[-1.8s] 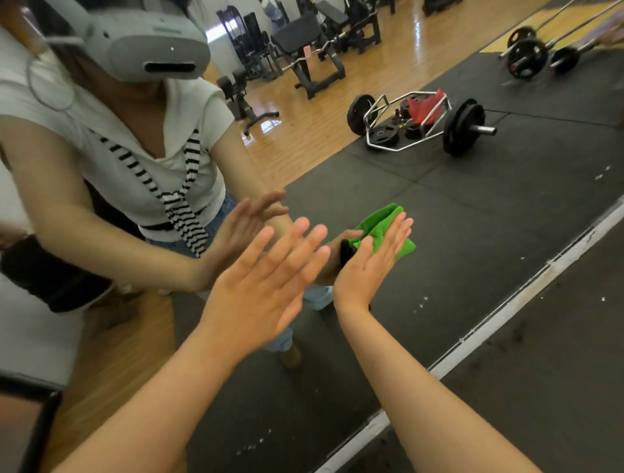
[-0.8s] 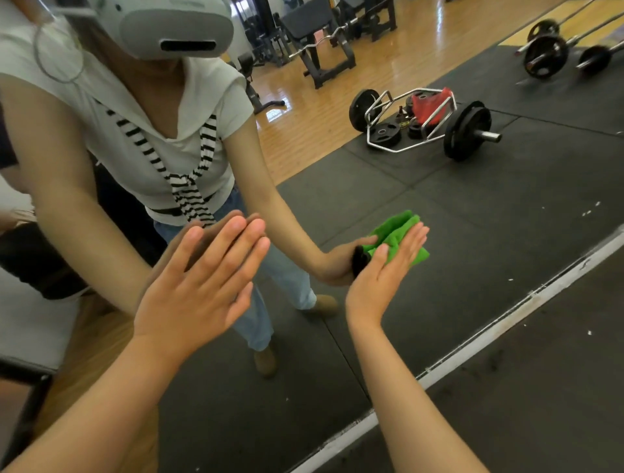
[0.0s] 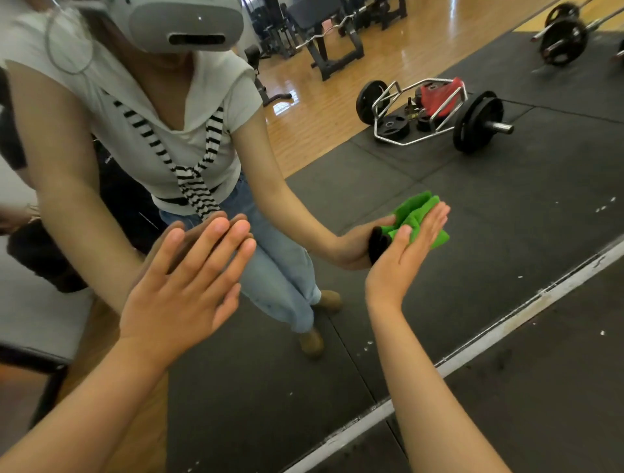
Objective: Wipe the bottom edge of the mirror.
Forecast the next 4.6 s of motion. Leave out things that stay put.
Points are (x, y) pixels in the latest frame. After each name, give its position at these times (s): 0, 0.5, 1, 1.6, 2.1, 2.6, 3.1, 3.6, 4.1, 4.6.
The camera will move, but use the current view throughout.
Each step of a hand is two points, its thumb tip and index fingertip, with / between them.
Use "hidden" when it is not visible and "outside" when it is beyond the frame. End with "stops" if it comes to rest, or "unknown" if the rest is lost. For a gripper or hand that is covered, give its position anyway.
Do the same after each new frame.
green cleaning cloth: (420, 222) (409, 215) (481, 175) (515, 169) (451, 238) (461, 248) (457, 241) (460, 231) (507, 175) (514, 185)
left hand: (233, 271)/(244, 227) (233, 269)/(243, 224) (415, 211)/(450, 159) (407, 200)/(434, 150) (416, 195)/(441, 145) (418, 199)/(445, 145) (424, 199)/(441, 146) (419, 202)/(437, 150) (417, 202)/(433, 149) (418, 198)/(431, 145)
right hand: (409, 228)/(440, 207) (394, 223)/(429, 194) (466, 183)/(497, 150) (488, 177)/(542, 144) (426, 236)/(463, 215) (451, 234)/(495, 235) (443, 233)/(477, 218) (452, 224)/(479, 209) (500, 173)/(525, 154) (513, 183)/(536, 168)

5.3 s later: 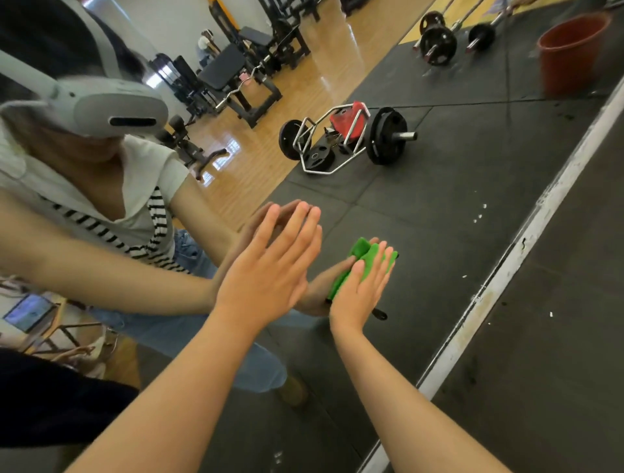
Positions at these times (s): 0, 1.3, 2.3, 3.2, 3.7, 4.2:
green cleaning cloth: (367, 265) (404, 193) (423, 186) (444, 120) (446, 86) (478, 96)
left hand: (299, 259)/(309, 214) (300, 261)/(312, 215) (392, 153)/(404, 100) (390, 145)/(403, 95) stops
right hand: (363, 262)/(385, 244) (401, 187)/(418, 167) (416, 181)/(436, 159) (434, 116)/(453, 95) (435, 91)/(449, 60) (472, 94)/(486, 76)

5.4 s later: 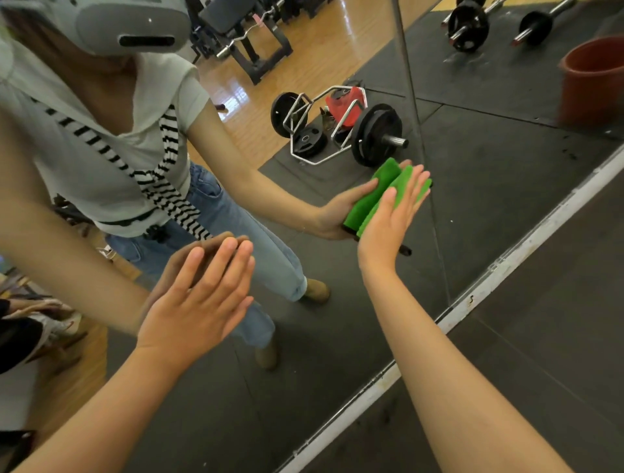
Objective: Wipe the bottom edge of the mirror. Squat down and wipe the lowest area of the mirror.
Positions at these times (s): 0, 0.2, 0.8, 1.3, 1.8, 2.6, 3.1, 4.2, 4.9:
green cleaning cloth: (396, 197) (399, 227) (385, 226) (419, 243) (407, 253) (404, 288) (412, 291) (414, 304) (407, 318)
left hand: (242, 283)/(239, 239) (242, 281)/(239, 238) (327, 298)/(334, 262) (362, 280)/(349, 259) stops
right hand: (393, 191)/(419, 170) (403, 218)/(426, 210) (377, 224)/(401, 188) (408, 247)/(425, 214) (394, 260)/(400, 240) (397, 294)/(388, 287) (411, 294)/(397, 292) (412, 312)/(400, 300) (405, 320)/(393, 309)

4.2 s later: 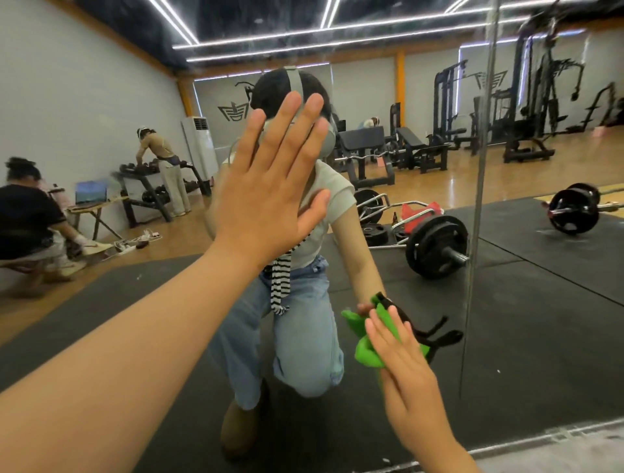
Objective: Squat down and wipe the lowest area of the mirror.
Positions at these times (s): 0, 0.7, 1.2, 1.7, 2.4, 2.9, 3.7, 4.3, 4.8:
green cleaning cloth: (388, 338) (365, 351) (360, 350) (453, 178) (475, 102) (394, 258) (396, 356) (442, 366) (433, 395)
left hand: (323, 179)/(314, 108) (327, 179)/(318, 109) (299, 293)/(309, 242) (291, 317)/(303, 269) stops
right hand: (380, 358)/(369, 311) (361, 361)/(348, 314) (340, 366)/(340, 315) (434, 184)/(462, 121) (452, 104)/(490, 43) (370, 271)/(398, 222) (384, 349)/(429, 335) (433, 358)/(477, 353) (429, 387)/(465, 390)

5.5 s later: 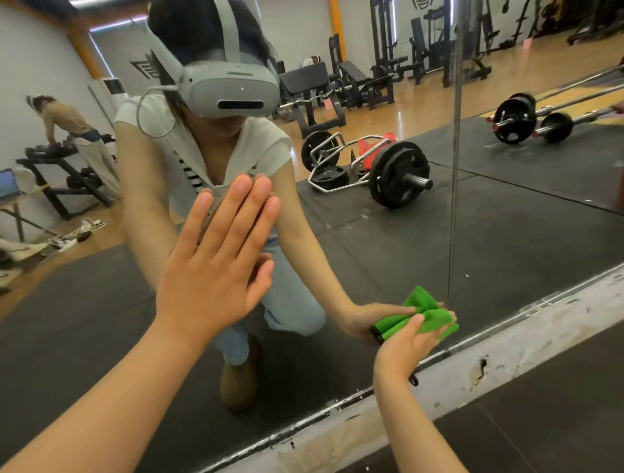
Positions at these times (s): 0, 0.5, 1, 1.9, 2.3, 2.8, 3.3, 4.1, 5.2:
green cleaning cloth: (422, 325) (407, 342) (393, 359) (355, 378) (359, 383) (366, 348) (320, 331) (361, 354) (304, 316)

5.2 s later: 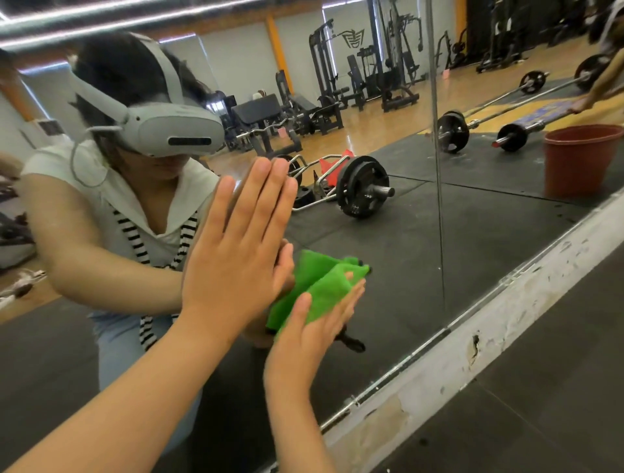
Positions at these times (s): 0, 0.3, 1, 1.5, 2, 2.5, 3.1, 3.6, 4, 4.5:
green cleaning cloth: (325, 296) (341, 284) (347, 230) (353, 234) (344, 241) (357, 224) (354, 219) (354, 226) (336, 234) (331, 235)
left hand: (283, 231)/(286, 166) (283, 232)/(285, 168) (284, 231)/(284, 169) (282, 232)/(284, 167) (224, 198)/(234, 123) (211, 190)/(217, 111) (211, 191)/(215, 112) (210, 191)/(217, 114) stops
right hand: (306, 290)/(360, 270) (323, 282)/(373, 262) (329, 242)/(362, 200) (341, 250)/(365, 206) (327, 257)/(362, 212) (342, 232)/(370, 188) (356, 203)/(375, 173) (341, 202)/(363, 193) (326, 223)/(342, 207) (304, 233)/(335, 215)

